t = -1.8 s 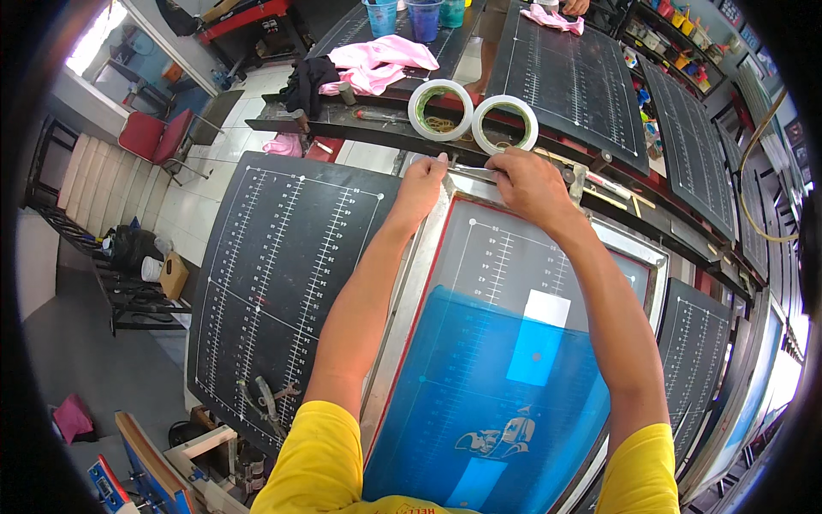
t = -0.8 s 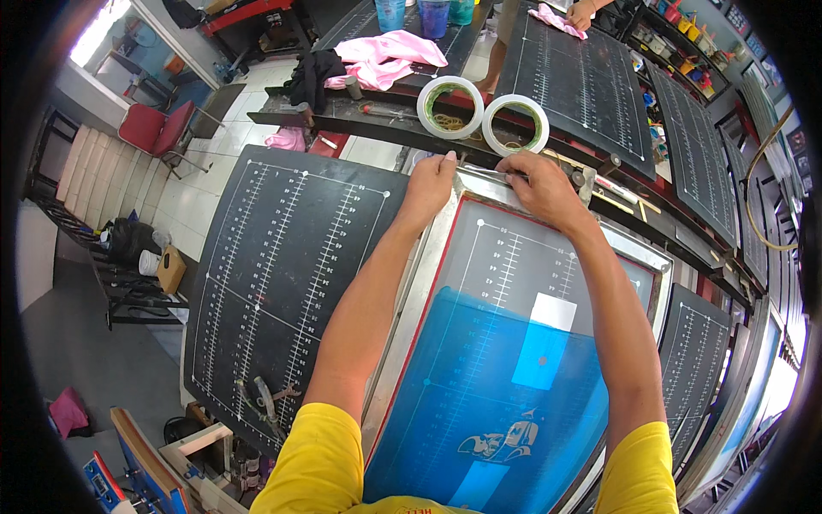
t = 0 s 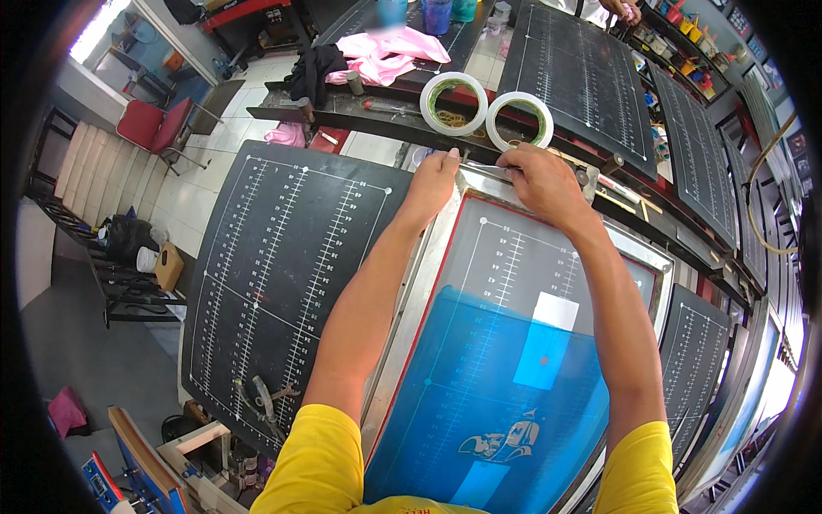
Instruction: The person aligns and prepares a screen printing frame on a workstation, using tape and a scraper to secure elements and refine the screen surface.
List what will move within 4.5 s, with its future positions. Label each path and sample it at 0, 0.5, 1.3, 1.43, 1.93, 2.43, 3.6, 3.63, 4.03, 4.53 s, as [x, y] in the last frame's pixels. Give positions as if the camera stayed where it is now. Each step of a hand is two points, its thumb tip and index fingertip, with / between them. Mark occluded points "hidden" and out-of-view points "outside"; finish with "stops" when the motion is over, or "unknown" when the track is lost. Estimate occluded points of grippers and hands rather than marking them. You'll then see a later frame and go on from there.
aluminium screen printing frame with blue mesh: [512, 368] [514, 368] [512, 368] [513, 367] [511, 366] [509, 367] [507, 381] [507, 382] stops
silver wrench: [489, 167] [488, 161] [463, 145] [466, 148] hidden hidden hidden hidden [672, 255] [665, 252]
left hand: [455, 150]/[459, 172] [456, 151]/[461, 169] [454, 147]/[460, 172] [455, 146]/[465, 169] [456, 153]/[472, 161] [453, 152]/[467, 161] [447, 149]/[437, 161] [448, 149]/[437, 161] [449, 150]/[437, 152] [448, 150]/[438, 149]
right hand: [516, 172]/[506, 166] [499, 159]/[494, 159] [466, 90]/[469, 124] [471, 84]/[473, 128] [447, 85]/[448, 124] [432, 88]/[433, 116] [728, 301]/[724, 287] [726, 295]/[723, 281] [685, 244]/[676, 248] [677, 252]/[666, 252]

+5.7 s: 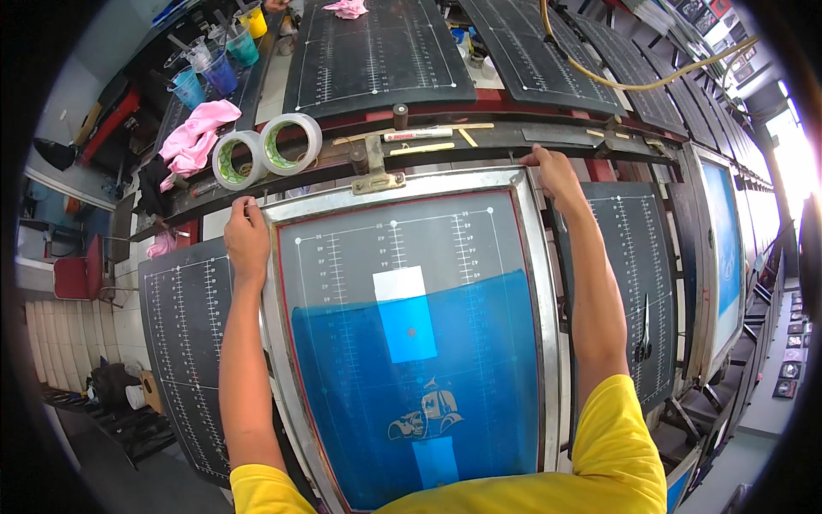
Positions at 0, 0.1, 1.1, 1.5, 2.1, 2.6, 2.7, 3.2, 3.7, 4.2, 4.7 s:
silver wrench: [525, 162] [526, 161] [565, 163] [557, 160] [543, 159] [540, 162] [538, 161] [533, 160] [530, 159] [605, 159] [626, 352]
left hand: [252, 198]/[251, 198] [252, 198]/[251, 198] [251, 199]/[250, 200] [253, 198]/[252, 198] [253, 198]/[253, 198] [255, 197]/[257, 204] [253, 196]/[258, 204] [252, 196]/[264, 216] [256, 196]/[267, 214] [255, 244]/[256, 237] [307, 457]/[301, 442]
right hand: [528, 145]/[523, 166] [532, 145]/[525, 164] [588, 115]/[572, 117] [581, 142]/[574, 135] [588, 129]/[568, 136] [593, 139]/[575, 149] [592, 135]/[574, 148] [581, 122]/[568, 147] [573, 118]/[561, 143] [625, 155]/[614, 157] [600, 349]/[602, 343]

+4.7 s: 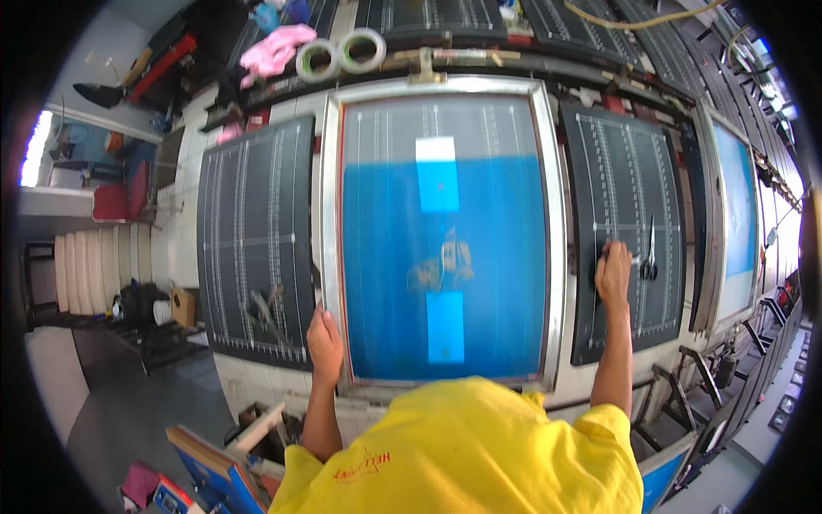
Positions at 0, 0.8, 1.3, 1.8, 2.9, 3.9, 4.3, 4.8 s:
left hand: [326, 312]/[325, 302] [329, 340]/[335, 343] [327, 342]/[330, 335] [330, 345]/[337, 350] [326, 348]/[333, 355] [326, 340]/[339, 343] [327, 340]/[335, 331] [313, 359]/[334, 346]
right hand: [608, 256]/[609, 249] [567, 324]/[560, 324] [567, 322]/[563, 320] [567, 323]/[561, 329] [568, 325]/[565, 336] stops

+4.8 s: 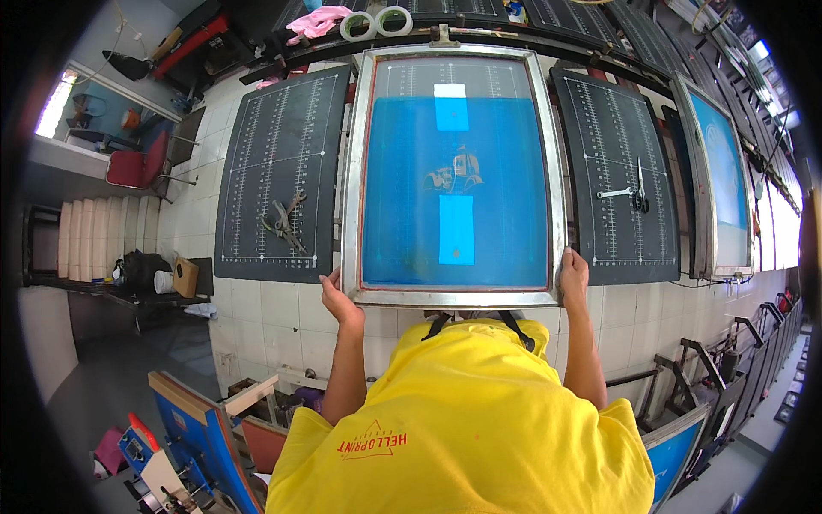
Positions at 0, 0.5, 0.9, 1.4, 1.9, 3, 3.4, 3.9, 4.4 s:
left hand: [320, 277]/[342, 268] [321, 284]/[339, 267] [322, 313]/[333, 292] [320, 308]/[334, 283] [320, 294]/[337, 274] [339, 242]/[346, 245] [339, 239]/[345, 238] [337, 241]/[339, 241] [347, 207]/[347, 211]
right hand: [569, 249]/[565, 264] [589, 284]/[569, 280] [585, 318]/[567, 298] [589, 308]/[569, 289] [587, 297]/[569, 279] [571, 239]/[564, 249] [568, 235]/[562, 247] [566, 231]/[567, 228] [633, 205]/[633, 189]

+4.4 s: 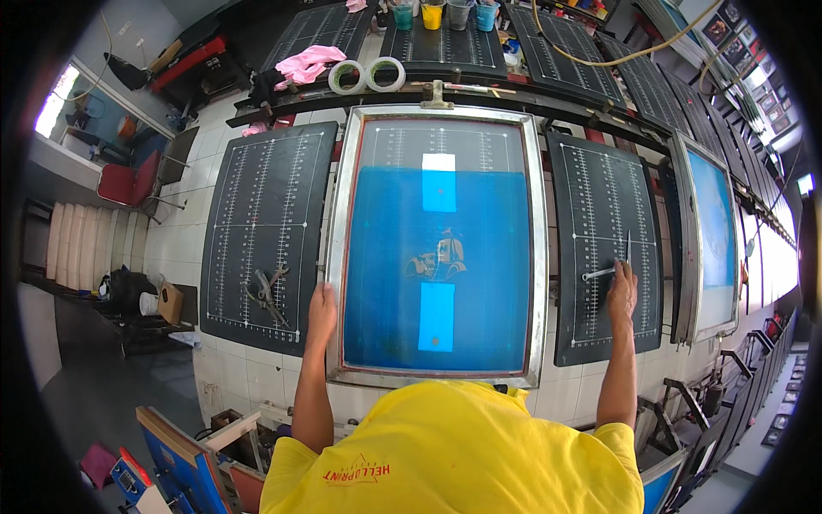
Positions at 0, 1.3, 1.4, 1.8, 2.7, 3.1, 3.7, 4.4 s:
silver wrench: [600, 272] [485, 92] [437, 98] [433, 103] [434, 105] [436, 113] [430, 111] [424, 117]
left hand: [327, 284]/[328, 284] [331, 212]/[331, 197] stops
right hand: [616, 279]/[617, 262] [477, 96]/[471, 94] [446, 98]/[441, 97] [440, 101]/[434, 101] [446, 114]/[448, 128] [447, 122]/[455, 136] [438, 118]/[438, 123] [427, 120]/[422, 127]

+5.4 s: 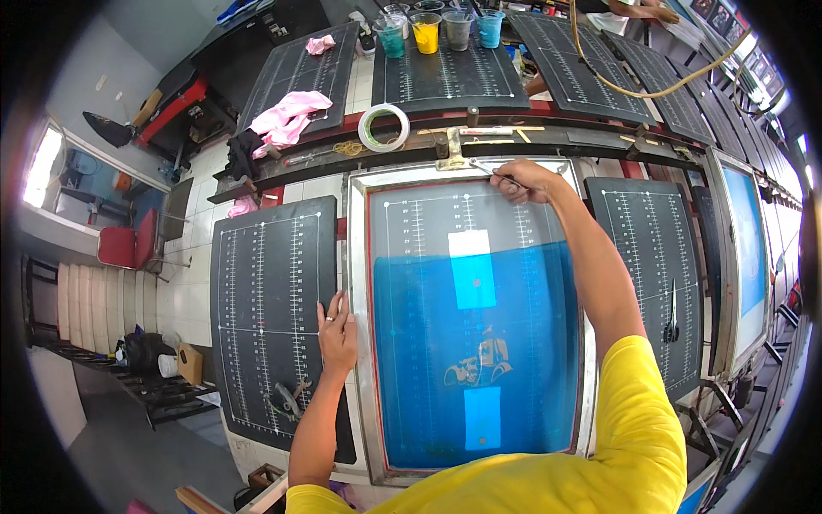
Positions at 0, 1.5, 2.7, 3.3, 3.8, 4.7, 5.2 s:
silver wrench: [493, 172] [473, 174] [457, 178] [517, 169] [649, 347] [648, 370] [648, 370]
left hand: [350, 317]/[346, 295] [350, 318]/[346, 297] [353, 320]/[348, 302] [336, 316]/[340, 305] [323, 377]/[329, 361] [357, 423]/[361, 417] [354, 416]/[360, 417]
right hand: [495, 170]/[494, 185] [470, 170]/[470, 187] [461, 180]/[466, 190] [520, 182]/[504, 191] [650, 349]/[654, 344] [594, 393]/[588, 397] [596, 389]/[589, 393]

